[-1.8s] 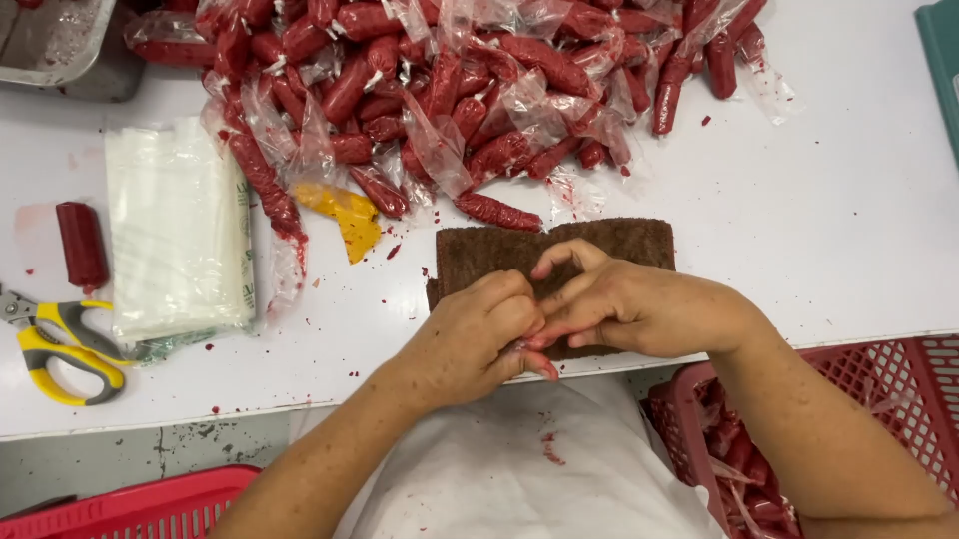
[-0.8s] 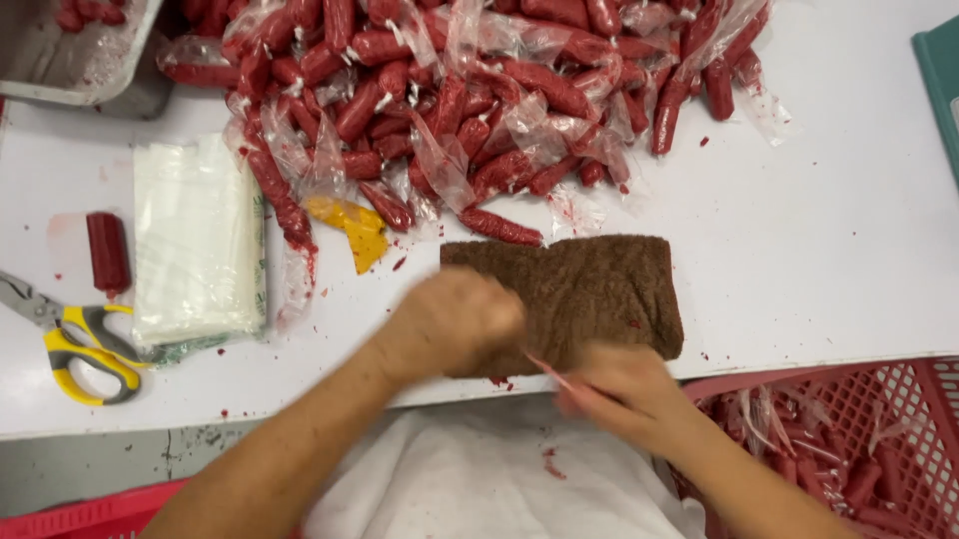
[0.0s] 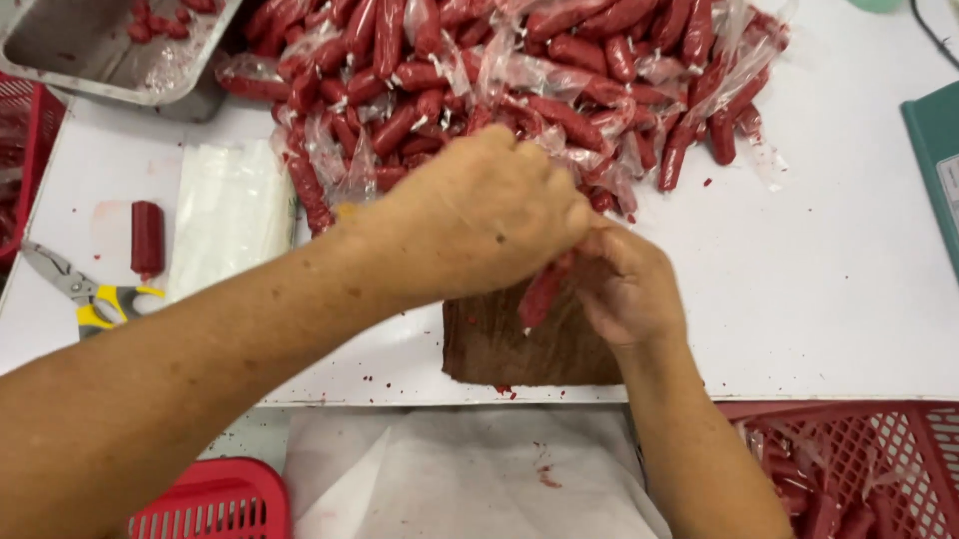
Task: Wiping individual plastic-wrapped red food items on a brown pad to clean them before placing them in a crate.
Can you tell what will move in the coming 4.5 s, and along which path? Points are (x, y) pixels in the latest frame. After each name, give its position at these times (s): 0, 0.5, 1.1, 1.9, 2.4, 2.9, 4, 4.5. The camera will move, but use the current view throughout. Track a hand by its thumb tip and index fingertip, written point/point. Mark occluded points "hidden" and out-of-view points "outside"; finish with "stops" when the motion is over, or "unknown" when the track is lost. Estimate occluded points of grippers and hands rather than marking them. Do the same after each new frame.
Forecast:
red sausage in clear wrap: (545, 290) (542, 356) (528, 455) (538, 356) (532, 327) (621, 379) hidden hidden
red sausage in clear wrap: hidden hidden hidden hidden hidden hidden (572, 316) (551, 297)
left hand: (554, 233)/(548, 221) (407, 294)/(452, 325) (529, 412)/(540, 403) (564, 398)/(539, 346) (524, 322)/(498, 277) (621, 305)/(625, 311) (545, 301)/(562, 233) (547, 216)/(594, 147)
right hand: (578, 252)/(571, 259) (555, 341)/(539, 350) (579, 420)/(583, 434) (552, 361)/(538, 365) (522, 319)/(558, 292) (615, 358)/(596, 360) (620, 219)/(602, 253) (563, 266)/(554, 274)

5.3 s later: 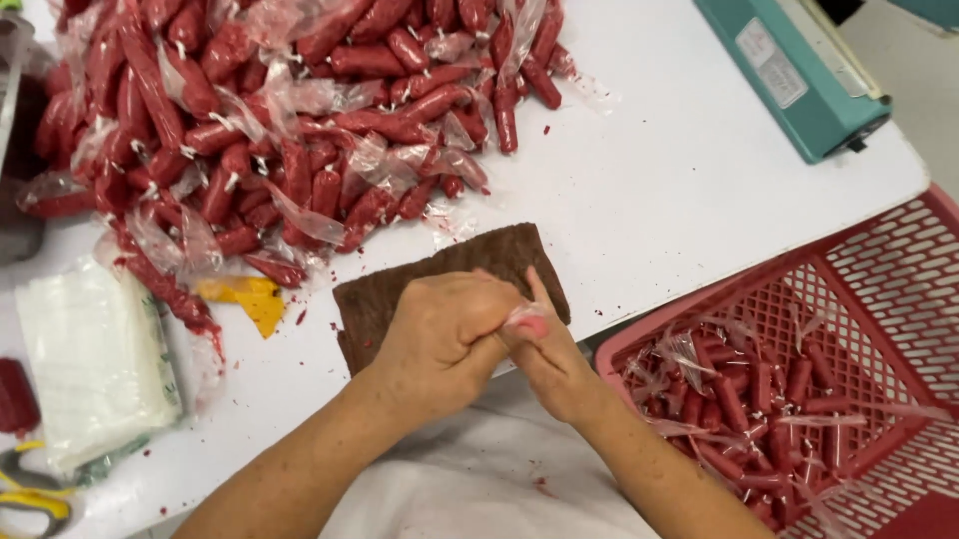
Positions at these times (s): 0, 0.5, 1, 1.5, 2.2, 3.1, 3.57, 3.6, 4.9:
red sausage in clear wrap: (517, 329) (488, 355) (464, 369) (468, 344) (467, 321) (463, 333) hidden hidden hidden
left hand: (540, 323)/(520, 343) (495, 449)/(498, 442) (500, 375)/(509, 401) (499, 398)/(476, 323) (476, 353)/(441, 285) (449, 316)/(447, 324) (346, 230)/(360, 228) (306, 190)/(309, 193) (441, 378)/(492, 413)
right hand: (512, 332)/(502, 347) (520, 388)/(489, 406) (501, 351)/(500, 337) (486, 356)/(480, 359) (465, 314)/(456, 318) (454, 329)/(439, 311) (603, 397)/(603, 407) (607, 394)/(604, 405) (450, 391)/(448, 375)

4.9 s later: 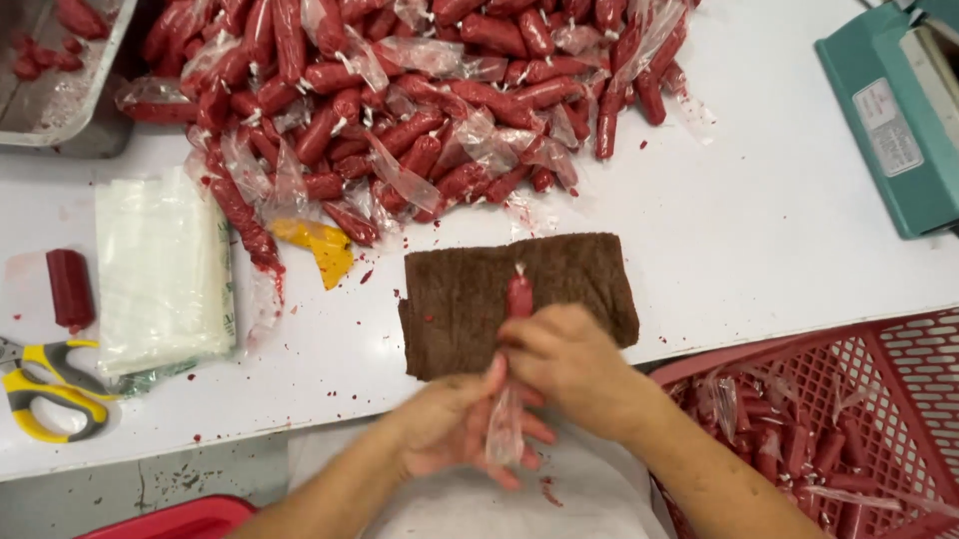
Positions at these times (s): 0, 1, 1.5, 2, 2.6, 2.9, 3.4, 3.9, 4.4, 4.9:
red sausage in clear wrap: (520, 304) (495, 350) (497, 294) (537, 336) (511, 311) (527, 303) (576, 370) hidden hidden hidden
red sausage in clear wrap: (545, 93) (545, 93) (545, 93) (545, 93) (545, 93) (545, 93) (545, 93) (546, 126) (548, 172) (541, 258)
left hand: (502, 361)/(542, 408) (524, 320)/(531, 359) (526, 318)/(538, 341) (534, 310)/(530, 313) (530, 336)/(498, 314) (517, 300)/(515, 283) (535, 282)/(534, 285) (593, 78)/(589, 77) (577, 165)/(575, 161) (568, 142)/(568, 157)
right hand: (509, 376)/(507, 360) (546, 313)/(547, 302) (532, 287)/(530, 276) (555, 349)/(548, 342) (517, 323)/(506, 304) (502, 308)/(531, 283) (558, 355)/(542, 365) unknown

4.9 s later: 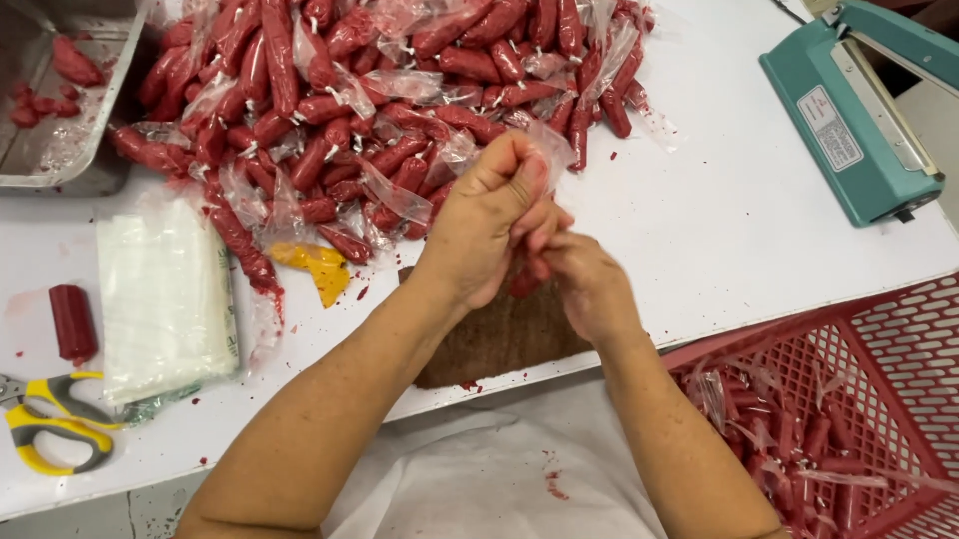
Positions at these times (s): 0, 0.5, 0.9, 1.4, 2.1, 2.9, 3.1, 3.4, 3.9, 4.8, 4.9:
red sausage in clear wrap: (527, 269) (525, 339) (540, 509) (535, 349) (538, 322) (526, 346) (541, 358) (536, 410) hidden hidden hidden
red sausage in clear wrap: hidden hidden hidden hidden hidden hidden hidden hidden hidden (522, 343) (504, 357)
left hand: (543, 164)/(545, 176) (487, 386)/(514, 422) (528, 460)/(538, 466) (532, 345)/(526, 366) (551, 359)/(540, 319) (518, 364)/(494, 315) (527, 348)/(540, 352) (521, 370)/(513, 361) (413, 159)/(414, 160) (409, 353)/(458, 343) (457, 389)/(497, 425)
right hand: (547, 260)/(538, 266) (507, 392)/(499, 382) (581, 494)/(574, 502) (539, 355)/(538, 353) (547, 318)/(539, 303) (519, 344)/(547, 322) (527, 346)/(529, 321) (529, 385)/(514, 402) (635, 349)/(617, 303) (519, 352)/(512, 358) (500, 402)/(498, 394)

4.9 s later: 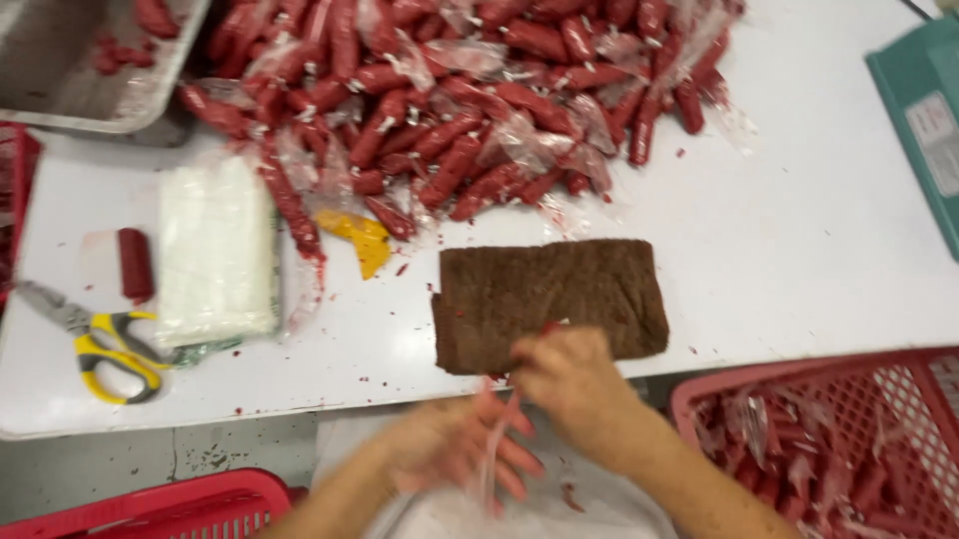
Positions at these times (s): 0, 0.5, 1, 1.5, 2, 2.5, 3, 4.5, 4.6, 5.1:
red sausage in clear wrap: (536, 347) (529, 454) (540, 346) (524, 317) (527, 306) (592, 341) hidden hidden hidden hidden
red sausage in clear wrap: (536, 109) (536, 109) (536, 109) (536, 109) (536, 109) (536, 109) (558, 144) (554, 396) (562, 464) (539, 301)
left hand: (485, 374)/(520, 415) (528, 415)/(540, 425) (561, 315)/(529, 325) (546, 333)/(518, 299) (523, 266)/(516, 244) (557, 193)/(559, 192) (538, 156)/(559, 141) (521, 445)/(519, 464) (514, 426)/(529, 440) (563, 348)/(563, 363)
right hand: (527, 392)/(526, 384) (574, 425)/(575, 432) (553, 344)/(557, 345) (545, 311)/(526, 301) (516, 279)/(543, 252) (581, 325)/(581, 329) (634, 396)/(616, 345) (559, 448)/(547, 449) (586, 467)/(574, 460) (562, 322)/(559, 316)

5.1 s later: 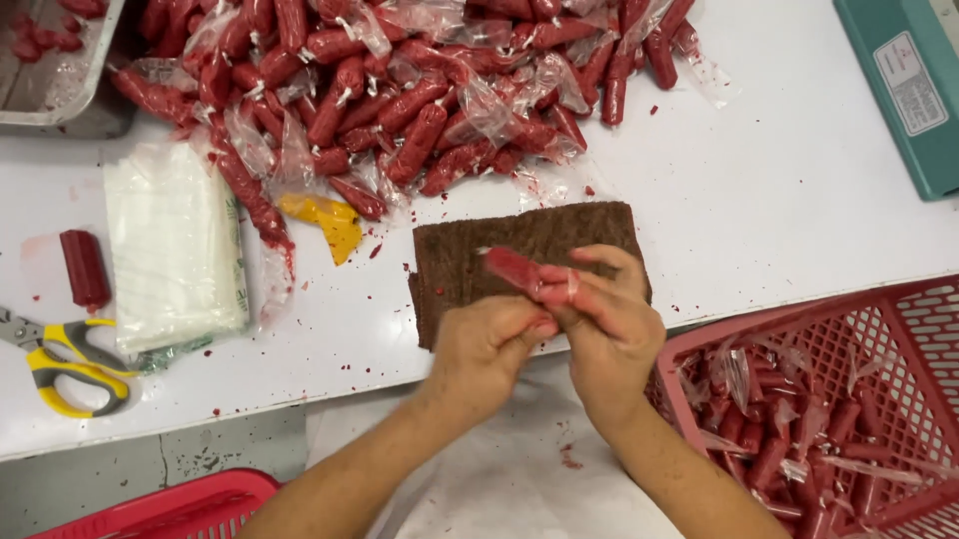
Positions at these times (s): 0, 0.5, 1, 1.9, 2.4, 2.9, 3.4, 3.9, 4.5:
red sausage in clear wrap: (518, 273) (539, 311) (540, 304) (549, 306) (532, 318) (524, 289) (537, 301) (567, 309) hidden
red sausage in clear wrap: (417, 144) (417, 144) (417, 144) (417, 144) (417, 144) (417, 144) (417, 144) (417, 144) (478, 257)
left hand: (547, 318)/(549, 333) (555, 362)/(545, 288) (553, 358)/(550, 311) (540, 307)/(537, 294) (537, 320)/(528, 321) (534, 292)/(528, 300) (534, 334)/(540, 253) (493, 189)/(489, 196) (475, 240)/(467, 196)
right hand: (544, 292)/(541, 286) (544, 317)/(539, 326) (533, 308)/(537, 293) (533, 325)/(556, 281) (538, 339)/(530, 306) (521, 307)/(524, 294) (526, 312)/(518, 309) (573, 315)/(555, 313) (489, 341)/(502, 266)

